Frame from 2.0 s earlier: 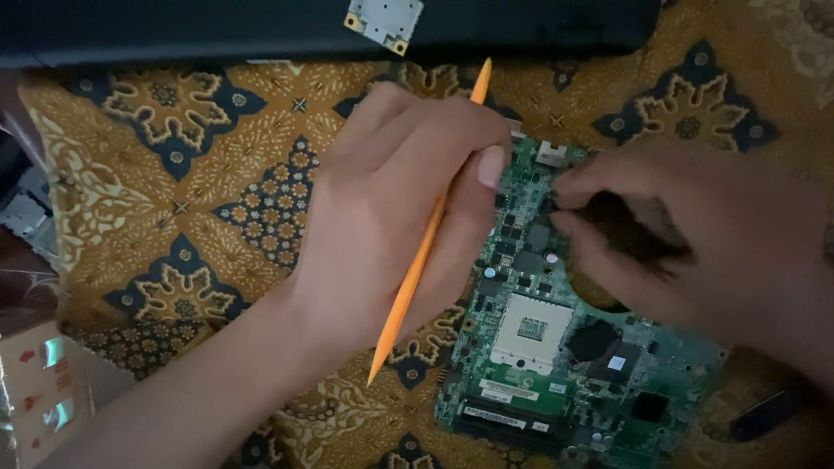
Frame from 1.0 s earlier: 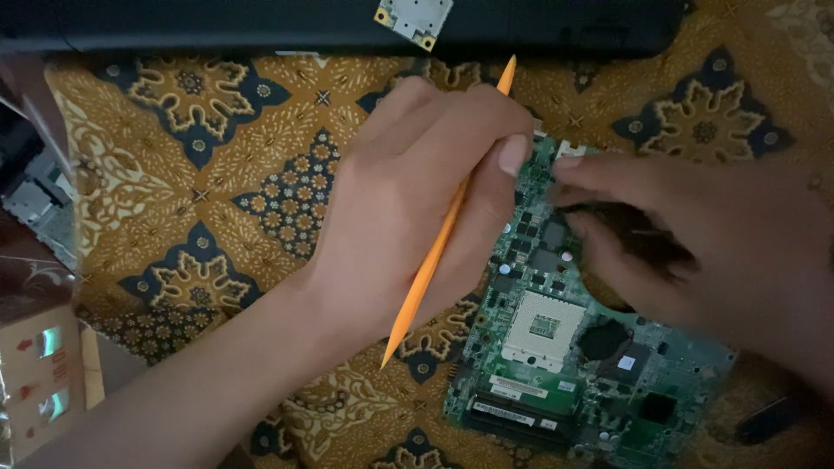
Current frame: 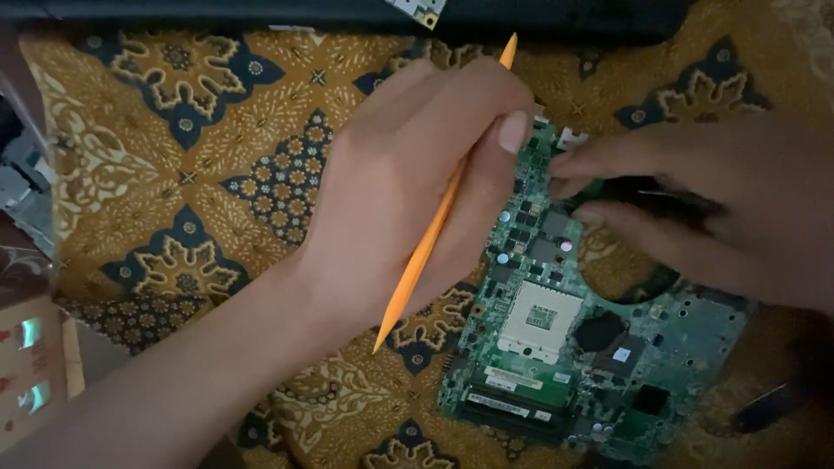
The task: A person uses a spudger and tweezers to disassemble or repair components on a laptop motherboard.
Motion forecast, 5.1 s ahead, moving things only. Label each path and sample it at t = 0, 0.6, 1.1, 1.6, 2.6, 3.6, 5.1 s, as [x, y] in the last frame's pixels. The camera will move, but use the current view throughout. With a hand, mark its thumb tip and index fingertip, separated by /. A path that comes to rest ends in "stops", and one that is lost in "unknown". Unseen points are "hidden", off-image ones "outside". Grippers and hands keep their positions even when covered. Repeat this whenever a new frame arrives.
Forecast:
right hand: [597, 224]/[545, 156] [596, 213]/[545, 167] [596, 212]/[546, 159] [591, 212]/[548, 164] [587, 208]/[549, 165] [585, 210]/[540, 174] [581, 211]/[542, 178]

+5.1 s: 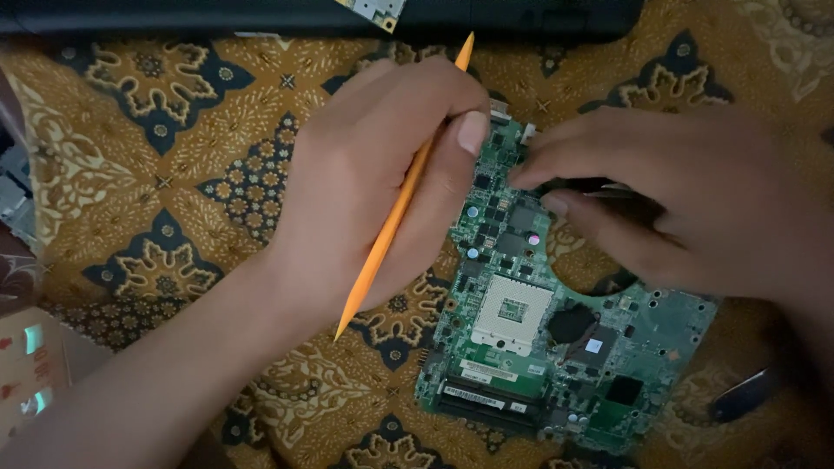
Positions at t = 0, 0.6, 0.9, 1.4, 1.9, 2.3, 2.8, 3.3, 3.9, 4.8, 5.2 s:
left hand: [471, 124]/[483, 136] [472, 131]/[487, 135] [471, 131]/[483, 138] [472, 132]/[489, 134] [472, 137]/[487, 138] [471, 139]/[488, 144] [473, 139]/[487, 146] [475, 143]/[490, 147] [479, 142]/[490, 146] [479, 144]/[491, 149] [477, 138]/[488, 150]
right hand: [554, 207]/[516, 176] [554, 207]/[515, 176] [553, 207]/[513, 178] [553, 206]/[513, 179] [556, 209]/[515, 183] [555, 210]/[515, 183] [557, 216]/[516, 178] [554, 219]/[518, 176] stops

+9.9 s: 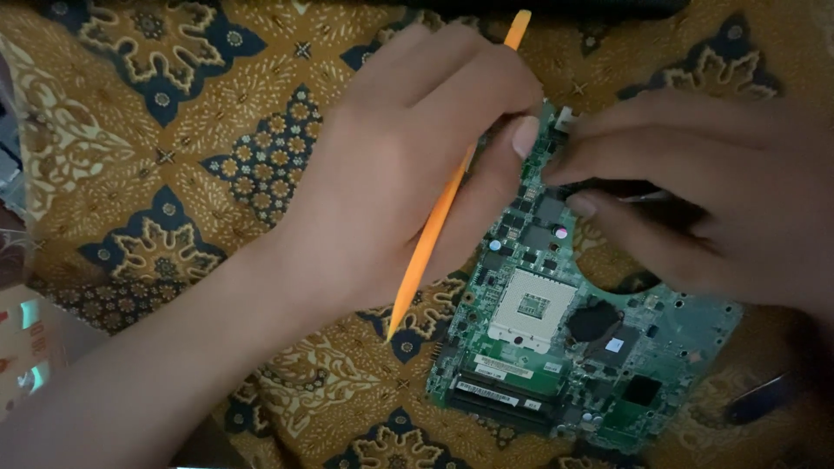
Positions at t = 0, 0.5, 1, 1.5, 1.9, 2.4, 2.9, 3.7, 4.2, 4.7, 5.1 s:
orange plastic spudger: [457, 177] [461, 178] [459, 178] [457, 178] [457, 179] [456, 177] [457, 177] [456, 182] [435, 193] [409, 213] [366, 343]
metal tweezers: [654, 197] [655, 197] [654, 197] [653, 196] [653, 197] [652, 197] [652, 197] [676, 203] [690, 203] [705, 202] [677, 201]
left hand: [527, 128]/[530, 125] [533, 127]/[533, 124] [535, 131]/[534, 127] [533, 130]/[529, 125] [532, 129]/[531, 129] [532, 131]/[533, 126] [532, 131]/[529, 126] [533, 132]/[530, 130] [518, 135]/[534, 129] [494, 133]/[502, 159] [491, 286]/[521, 289]
right hand: [590, 208]/[542, 160] [593, 207]/[544, 157] [592, 206]/[545, 161] [588, 207]/[546, 160] [588, 209]/[543, 159] [584, 210]/[546, 160] [586, 207]/[543, 158] [592, 208]/[561, 155] [719, 228]/[734, 135] [714, 195]/[657, 184] [706, 183]/[637, 169]

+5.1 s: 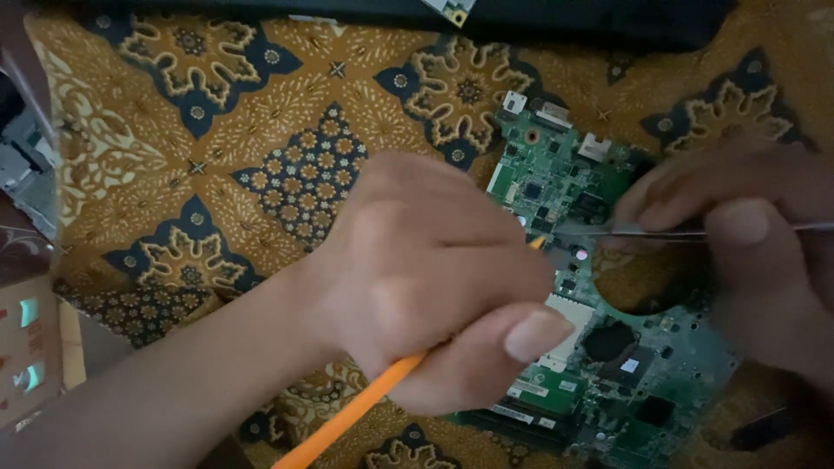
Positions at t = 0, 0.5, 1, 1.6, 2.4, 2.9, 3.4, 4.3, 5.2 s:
orange plastic spudger: [404, 365] [413, 353] [432, 295] [451, 298] [446, 345] [387, 343] [414, 335] stops
metal tweezers: [697, 233] [697, 225] [685, 225] [687, 230] [688, 209] [677, 212] [674, 214] [677, 210] [683, 214]
left hand: [537, 319]/[549, 315] [559, 289]/[502, 324] [567, 240]/[484, 304] [575, 239]/[512, 307] [509, 293]/[513, 316] [466, 299]/[499, 299] [491, 295]/[512, 291] [497, 271]/[503, 294] [496, 273]/[505, 290]
right hand: [729, 219]/[657, 199] [714, 190]/[648, 203] [701, 191]/[639, 196] [701, 204]/[635, 202] [693, 206]/[635, 177] [685, 194]/[638, 177] [695, 190]/[637, 190] [696, 185]/[632, 189] [707, 188]/[643, 191]

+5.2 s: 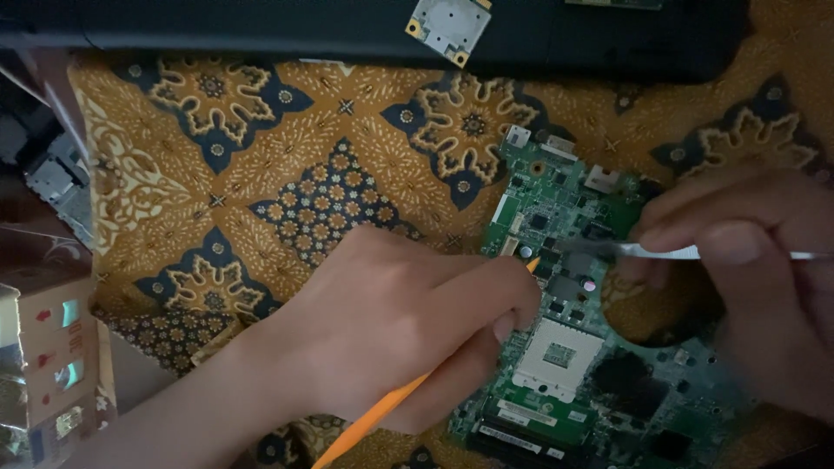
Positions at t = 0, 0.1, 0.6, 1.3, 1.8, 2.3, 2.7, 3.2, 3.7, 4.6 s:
left hand: [502, 310]/[512, 328] [498, 307]/[508, 329] [501, 307]/[506, 332] [494, 306]/[504, 333] [492, 302]/[495, 333] [495, 303]/[498, 334] [497, 306]/[507, 335] stops
right hand: [721, 227]/[656, 224] [728, 226]/[659, 222] [719, 224]/[651, 230] [734, 224]/[665, 226] [730, 230]/[660, 225] [719, 229]/[655, 225] [729, 225]/[666, 225] [733, 219]/[662, 222] [738, 225]/[667, 221] [728, 230]/[664, 226]

